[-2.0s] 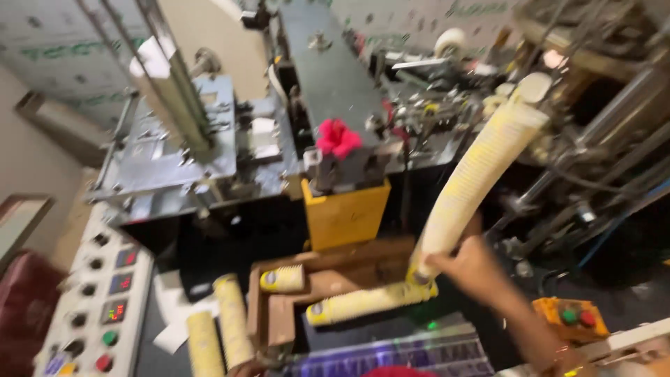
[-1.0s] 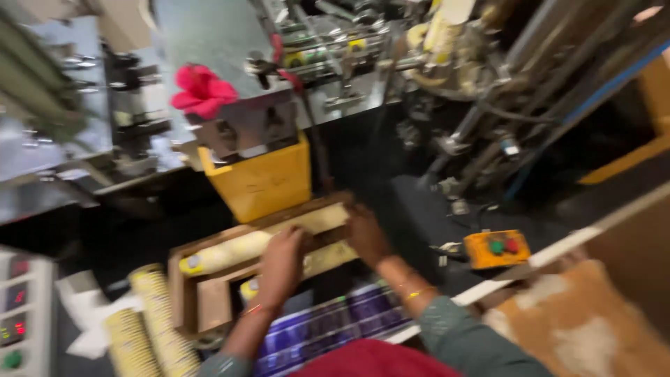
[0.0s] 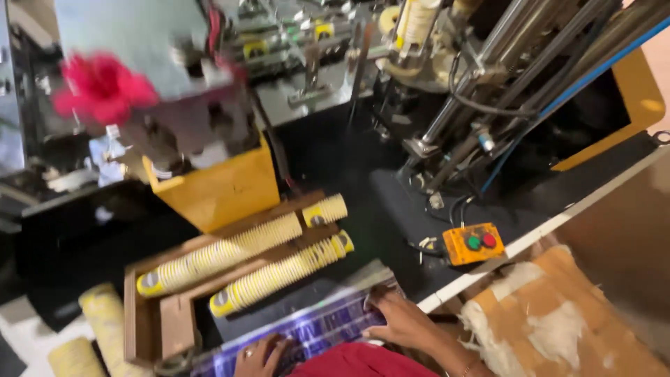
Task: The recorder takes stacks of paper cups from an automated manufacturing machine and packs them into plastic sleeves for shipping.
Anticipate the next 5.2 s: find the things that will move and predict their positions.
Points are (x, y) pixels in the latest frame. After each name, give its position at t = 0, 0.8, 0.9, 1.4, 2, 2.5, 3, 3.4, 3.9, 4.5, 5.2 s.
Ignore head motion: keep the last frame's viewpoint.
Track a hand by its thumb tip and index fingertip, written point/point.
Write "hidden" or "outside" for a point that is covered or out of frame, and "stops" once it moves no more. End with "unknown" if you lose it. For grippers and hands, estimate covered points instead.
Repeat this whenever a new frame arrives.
clear plastic sleeve with blue print: (309, 327) (309, 327) (309, 327) (309, 327) (324, 312) (332, 319) (336, 334) (320, 326) (366, 353) (332, 356) (314, 351)
short stack of yellow paper cups: (326, 210) (341, 222) (336, 219) (332, 219) (341, 220) stops
right hand: (373, 320)/(376, 303) (317, 240)/(316, 235) (303, 239)/(300, 232) (306, 240)/(303, 230) (291, 327)/(270, 305) (429, 287)/(423, 279) (385, 318)/(369, 290) outside outside outside/(355, 372) (316, 372)/(330, 372)

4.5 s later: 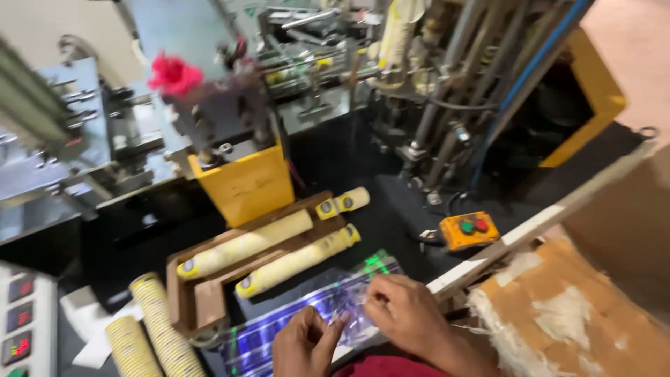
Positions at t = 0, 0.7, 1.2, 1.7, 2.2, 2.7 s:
long stack of yellow paper cups: (246, 244) (246, 244) (246, 244) (279, 257) (313, 250) (320, 245)
clear plastic sleeve with blue print: (351, 319) (338, 314) (296, 297) (299, 288) hidden hidden
left hand: (348, 325)/(326, 339) (323, 306)/(322, 294) (265, 270)/(264, 276) (227, 266)/(225, 254) (274, 255)/(275, 243) (263, 198)/(260, 188)
right hand: (361, 309)/(367, 307) (336, 313)/(347, 314) (306, 296)/(316, 294) (334, 255)/(341, 251) (319, 272)/(317, 241) (308, 258)/(292, 207)

